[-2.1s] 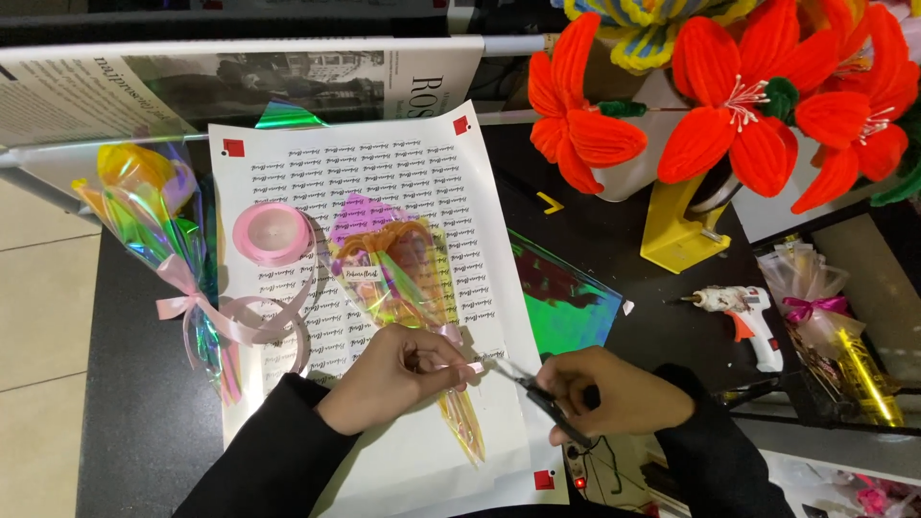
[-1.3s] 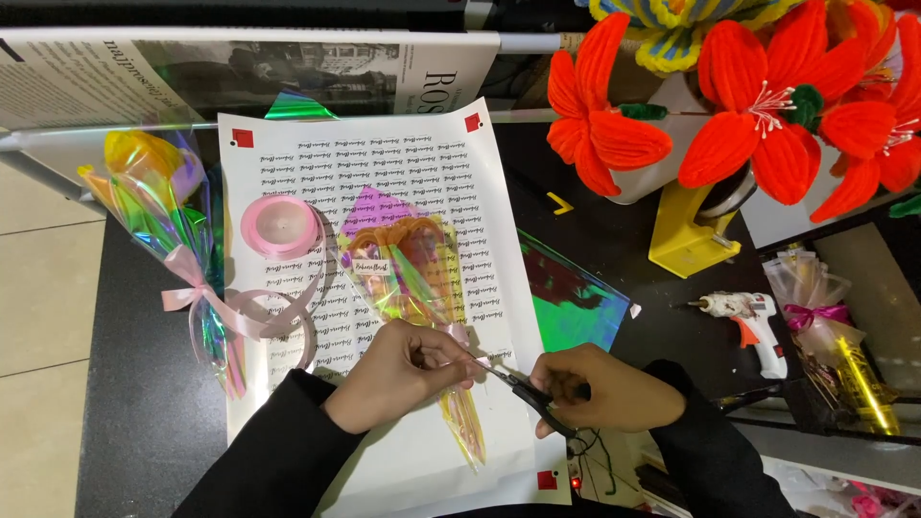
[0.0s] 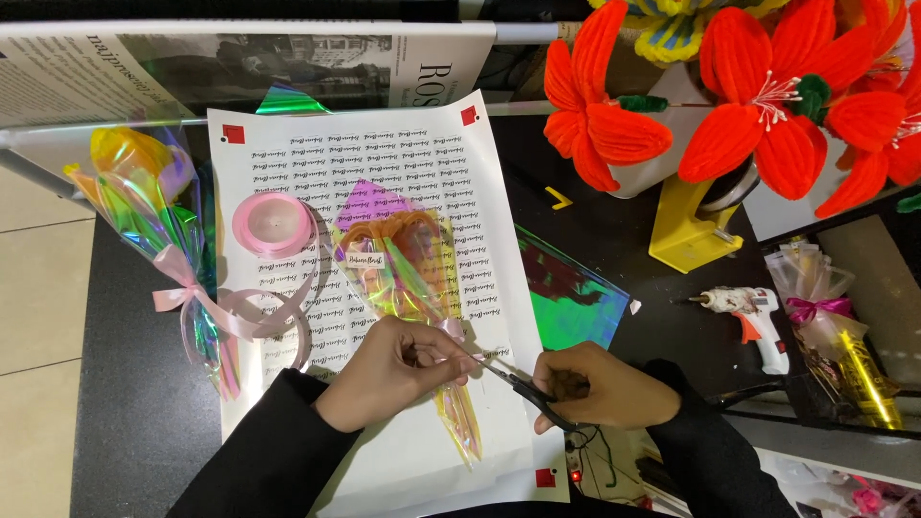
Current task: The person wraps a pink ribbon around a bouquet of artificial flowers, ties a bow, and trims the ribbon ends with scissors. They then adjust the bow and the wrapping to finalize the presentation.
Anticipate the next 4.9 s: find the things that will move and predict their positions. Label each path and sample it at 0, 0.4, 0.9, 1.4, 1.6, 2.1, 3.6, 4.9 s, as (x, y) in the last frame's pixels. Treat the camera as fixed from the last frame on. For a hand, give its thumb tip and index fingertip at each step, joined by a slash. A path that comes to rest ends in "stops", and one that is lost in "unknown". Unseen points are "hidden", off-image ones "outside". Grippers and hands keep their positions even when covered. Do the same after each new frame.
black scissors with green-lined handles: (522, 387) (522, 386) (521, 386) (520, 386) (519, 386) (591, 361) (530, 371) (537, 371)
right hand: (533, 432)/(556, 404) (531, 428)/(557, 403) (529, 428)/(555, 401) (528, 426)/(549, 402) (528, 425)/(551, 404) (575, 388)/(576, 348) (546, 387)/(558, 379) (553, 393)/(572, 376)

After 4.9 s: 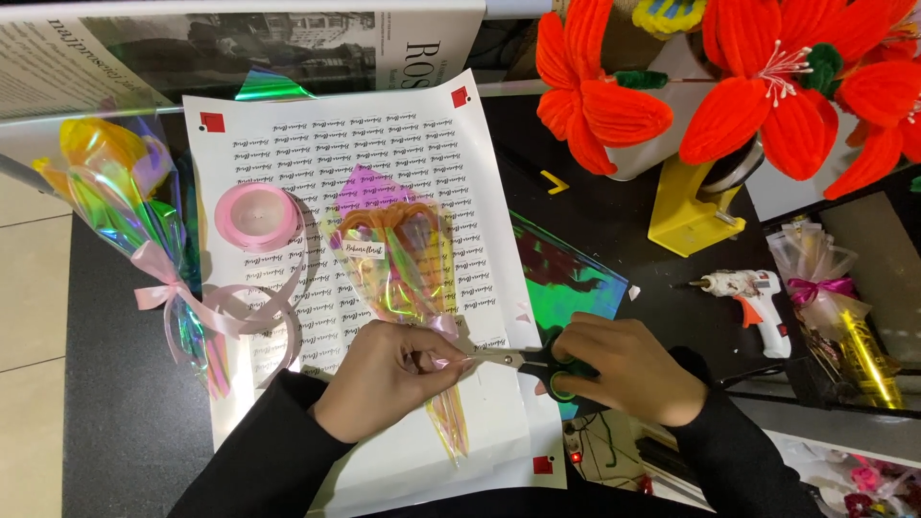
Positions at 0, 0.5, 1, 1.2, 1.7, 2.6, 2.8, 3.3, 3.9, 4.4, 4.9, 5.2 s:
black scissors with green-lined handles: (532, 361) (516, 342) (517, 341) (522, 341) (521, 328) (553, 370) (543, 377) (536, 376) (535, 370) (538, 371) (534, 364) (589, 338)
left hand: (470, 371)/(465, 370) (471, 366)/(477, 359) (477, 366)/(477, 366) (471, 363)/(474, 367) (474, 372)/(473, 370) (469, 368)/(476, 366) (474, 373)/(478, 369) (475, 376)/(480, 372) (476, 374)/(481, 367) (479, 375)/(484, 368) (477, 377)/(481, 371) (473, 375)/(483, 360)
right hand: (549, 383)/(569, 366) (484, 375)/(508, 330) (481, 360)/(498, 333) (485, 357)/(503, 330) (475, 355)/(480, 354) (551, 418)/(586, 377) (544, 425)/(579, 383) (540, 407)/(568, 375) (560, 383)/(568, 373) (542, 400)/(569, 366) (559, 371)/(567, 365) (558, 380)/(572, 316)

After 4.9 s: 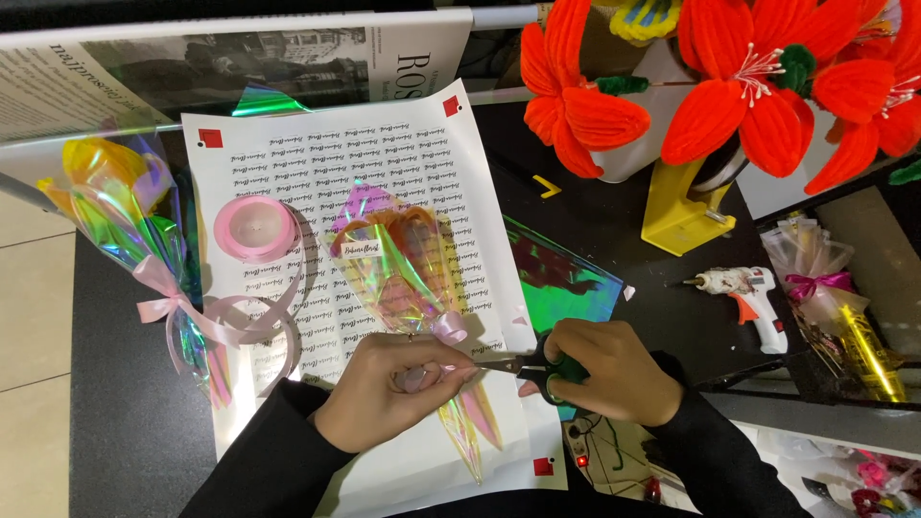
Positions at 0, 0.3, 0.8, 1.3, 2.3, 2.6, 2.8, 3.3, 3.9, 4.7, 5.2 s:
orange flower bouquet in iridescent wrap with pink bow: (409, 283) (407, 283) (412, 290) (416, 292) (416, 298) (416, 305) (418, 306) (413, 308) (419, 311) (422, 305) (424, 305)
black scissors with green-lined handles: (530, 366) (583, 338) (631, 322) stops
left hand: (471, 378)/(475, 372) (467, 376)/(477, 361) (470, 374)/(476, 350) (480, 408)/(483, 368) (440, 394)/(426, 365) (423, 387)/(433, 368) (440, 402)/(426, 364) (444, 391)/(427, 368) (438, 384)/(433, 364) (427, 378)/(421, 367) (419, 417)/(403, 402)
right hand: (555, 371)/(562, 365) (553, 380)/(565, 316) (640, 360)/(655, 312) (641, 338)/(655, 329) (446, 410)/(471, 388) (470, 412)/(484, 393) (505, 359)/(495, 325) (469, 358)/(454, 314) (473, 391)/(453, 334) (477, 396)/(461, 351) (504, 382)/(507, 315)

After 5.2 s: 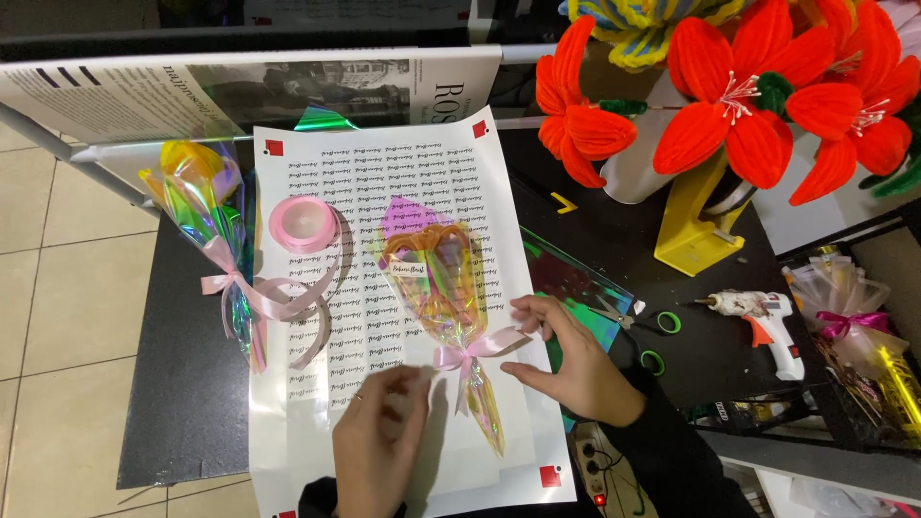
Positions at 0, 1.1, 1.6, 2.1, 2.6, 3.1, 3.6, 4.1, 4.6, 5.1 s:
orange flower bouquet in iridescent wrap with pink bow: (439, 294) (439, 300) (439, 299) (439, 301) (439, 301) (449, 304) (426, 309) (361, 286) (374, 225) (406, 249)
left hand: (426, 392)/(413, 378) (440, 376)/(433, 368) (443, 395)/(436, 394) (402, 382)/(399, 369) (401, 380)/(398, 365) (410, 371)/(398, 325) (454, 397)/(434, 324) (400, 335)/(331, 246) (410, 234)/(336, 167) (403, 252)/(388, 279)
right hand: (507, 369)/(513, 308) (483, 391)/(483, 388) (486, 391)/(489, 390) (515, 351)/(506, 337) (450, 424)/(482, 401) (495, 412)/(502, 403) (467, 459)/(477, 426) (489, 455)/(487, 393) (427, 315)/(427, 295) (442, 299)/(448, 298)

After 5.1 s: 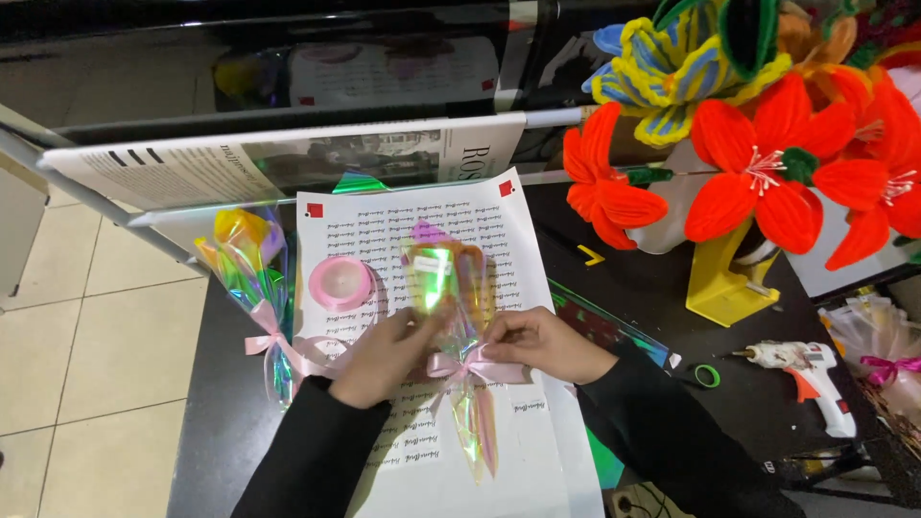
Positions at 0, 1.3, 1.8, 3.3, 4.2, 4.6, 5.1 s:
orange flower bouquet in iridescent wrap with pink bow: (449, 305) (464, 297) (466, 287) (483, 275) (480, 276) stops
left hand: (450, 310)/(432, 333) (461, 369)/(472, 342) (464, 341)/(462, 295) (505, 332)/(497, 331) (503, 326)/(496, 328) (474, 335)/(465, 328) (447, 304)/(441, 313)
right hand: (484, 355)/(490, 354) (489, 356)/(488, 347) (495, 337)/(493, 327) (523, 337)/(522, 298) (526, 340)/(532, 305) (539, 298)/(533, 282) (538, 306)/(534, 292)

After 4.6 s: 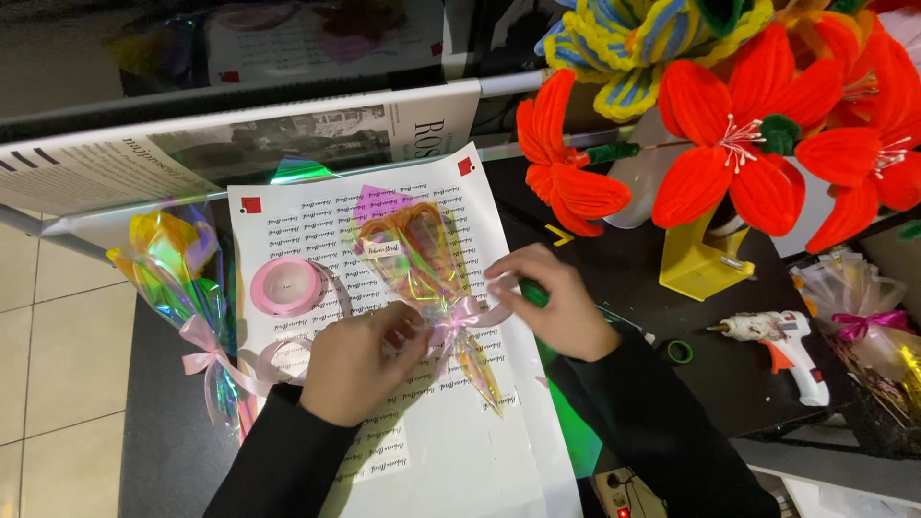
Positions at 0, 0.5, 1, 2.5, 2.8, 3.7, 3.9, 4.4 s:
orange flower bouquet in iridescent wrap with pink bow: (426, 269) (422, 272) (403, 278) (409, 224) (373, 263) (430, 271) (432, 271) (423, 241)
left hand: (427, 341)/(417, 333) (394, 309)/(391, 318) (392, 289)/(368, 261) (417, 324)/(417, 284) (409, 332)/(413, 307) (419, 343)/(419, 315) (422, 344)/(421, 316) (410, 332)/(399, 308)
right hand: (495, 292)/(487, 276) (497, 298)/(492, 282) (426, 292)/(431, 243) (436, 333)/(424, 314) (464, 402)/(441, 348) (378, 128)/(378, 101) (378, 113)/(382, 78) (357, 58)/outside

